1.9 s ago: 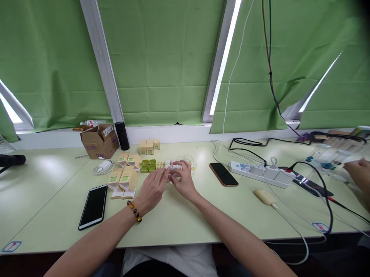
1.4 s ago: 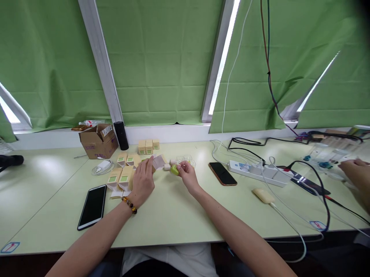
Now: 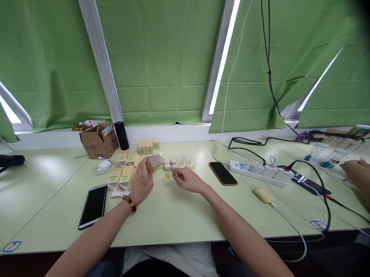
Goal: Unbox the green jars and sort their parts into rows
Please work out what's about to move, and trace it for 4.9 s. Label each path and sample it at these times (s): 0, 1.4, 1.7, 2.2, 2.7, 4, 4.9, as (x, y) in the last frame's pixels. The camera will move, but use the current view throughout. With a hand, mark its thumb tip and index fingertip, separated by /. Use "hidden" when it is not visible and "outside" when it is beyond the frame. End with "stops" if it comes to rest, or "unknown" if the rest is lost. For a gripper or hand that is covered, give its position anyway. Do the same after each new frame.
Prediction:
cream carton with green label: (154, 162) (155, 162) (155, 162) (155, 166) (163, 169) (167, 164) (167, 165)
left hand: (151, 170)/(149, 157) (150, 166)/(152, 160) (149, 165)/(153, 160) (151, 165)/(158, 161) (156, 170)/(161, 164) (164, 179)/(160, 165) (165, 183)/(161, 166)
right hand: (176, 177)/(174, 180) (173, 172)/(171, 179) (173, 172)/(171, 177) (177, 167)/(172, 168) (166, 176)/(167, 164) (171, 169)/(173, 159) (169, 170)/(170, 161)

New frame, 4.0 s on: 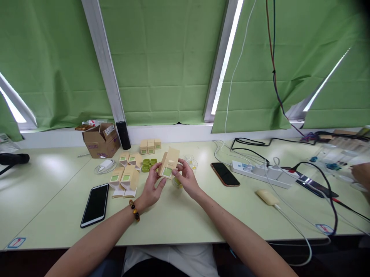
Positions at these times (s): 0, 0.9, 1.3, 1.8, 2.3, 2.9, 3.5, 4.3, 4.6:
cream carton with green label: (169, 164) (168, 165) (171, 165) (171, 169) (173, 170) (173, 170) (168, 178) (165, 166) (160, 164)
left hand: (165, 179)/(161, 164) (166, 182)/(162, 166) (165, 177)/(167, 168) (170, 181)/(166, 167) (166, 177)/(169, 172) (162, 174)/(162, 171) (155, 175)/(160, 178) (163, 171)/(154, 162) (159, 168)/(151, 163)
right hand: (172, 169)/(174, 159) (170, 170)/(172, 161) (171, 170)/(171, 164) (173, 168)/(172, 164) (174, 167)/(175, 166) (170, 176)/(170, 167) (173, 173)/(177, 160) (172, 168)/(174, 165) (169, 173)/(170, 171)

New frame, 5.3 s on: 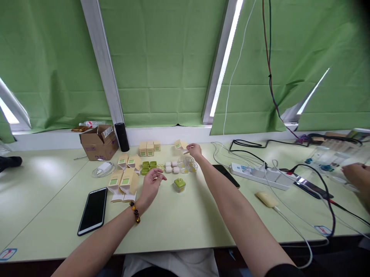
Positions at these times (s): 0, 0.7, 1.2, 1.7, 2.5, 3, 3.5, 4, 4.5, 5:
green jar lid: (180, 183) (180, 183) (180, 182) (163, 173) (166, 174) (174, 169) (172, 171) (166, 178) (156, 172) (158, 174)
clear jar body: (180, 188) (180, 188) (180, 187) (163, 179) (167, 179) (174, 174) (173, 177) (170, 180) (174, 171) (180, 174)
white inner cup: hidden hidden hidden hidden hidden (174, 173) (172, 176) (169, 179) (161, 173) (162, 176)
left hand: (163, 174)/(162, 173) (166, 177)/(165, 176) (164, 181)/(166, 177) (169, 181)/(164, 167) (167, 180)/(163, 170) (166, 180)/(163, 169) (164, 177)/(164, 170) (163, 172)/(166, 175) (155, 169)/(158, 171) (156, 170)/(159, 173)
right hand: (187, 148)/(186, 148) (186, 152)/(184, 154) (187, 189)/(179, 174) (164, 179)/(163, 170) (169, 180)/(170, 170) (179, 170)/(171, 168) (174, 176)/(175, 165) (166, 184)/(168, 172) (172, 178)/(181, 165) (177, 184)/(187, 169)

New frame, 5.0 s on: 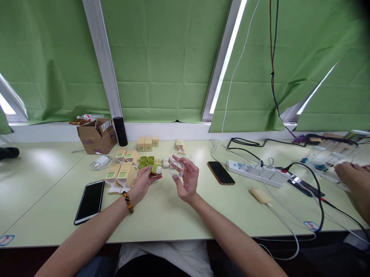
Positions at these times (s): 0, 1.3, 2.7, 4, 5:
green jar lid: (154, 168) (154, 168) (157, 171) (166, 171) (164, 169)
clear jar body: (176, 168) (193, 170) stops
white inner cup: (159, 170) (158, 169) (162, 171) hidden (165, 164)
left hand: (153, 165)/(157, 167) (152, 164)/(155, 167) (160, 168)/(163, 167) (163, 176)/(166, 165) (163, 174)/(163, 165)
right hand: (173, 177)/(183, 164) (192, 171)/(194, 168) (158, 178)/(165, 167) (166, 176)/(165, 166) (166, 177)/(172, 163)

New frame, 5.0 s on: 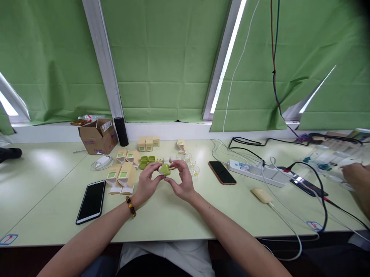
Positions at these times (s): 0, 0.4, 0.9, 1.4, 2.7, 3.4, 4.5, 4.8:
green jar lid: (165, 169) (158, 161) (162, 164) (168, 168) (167, 171) (169, 167) (185, 156) (185, 156)
white inner cup: (166, 164) (162, 165) (158, 166) (164, 171) (161, 170) (150, 160) (165, 167) hidden
left hand: (163, 174)/(164, 165) (156, 166)/(159, 162) (159, 169)/(158, 161) (162, 176)/(168, 166) (160, 173)/(164, 165) (148, 159)/(150, 157) (166, 170)/(167, 164) (177, 171)/(178, 169)
right hand: (167, 177)/(173, 163) (173, 169)/(176, 159) (168, 170)/(171, 160) (167, 172)/(164, 162) (164, 177)/(163, 163) (168, 170)/(170, 163) (183, 158)/(187, 151) (183, 158)/(187, 151)

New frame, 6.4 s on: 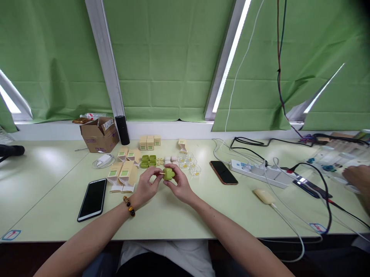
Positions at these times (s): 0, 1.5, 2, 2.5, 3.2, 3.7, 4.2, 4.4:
left hand: (163, 176)/(163, 173) (161, 174)/(163, 174) (162, 175)/(162, 176) (163, 175)/(163, 168) (165, 178)/(165, 165) (162, 175)/(160, 166) (163, 179)/(166, 171) (162, 178)/(166, 170)
right hand: (164, 180)/(165, 167) (168, 178)/(162, 171) (167, 180)/(161, 171) (168, 178)/(163, 168) (166, 177)/(166, 167) (171, 175)/(168, 170) (169, 174)/(164, 174) (170, 174)/(165, 176)

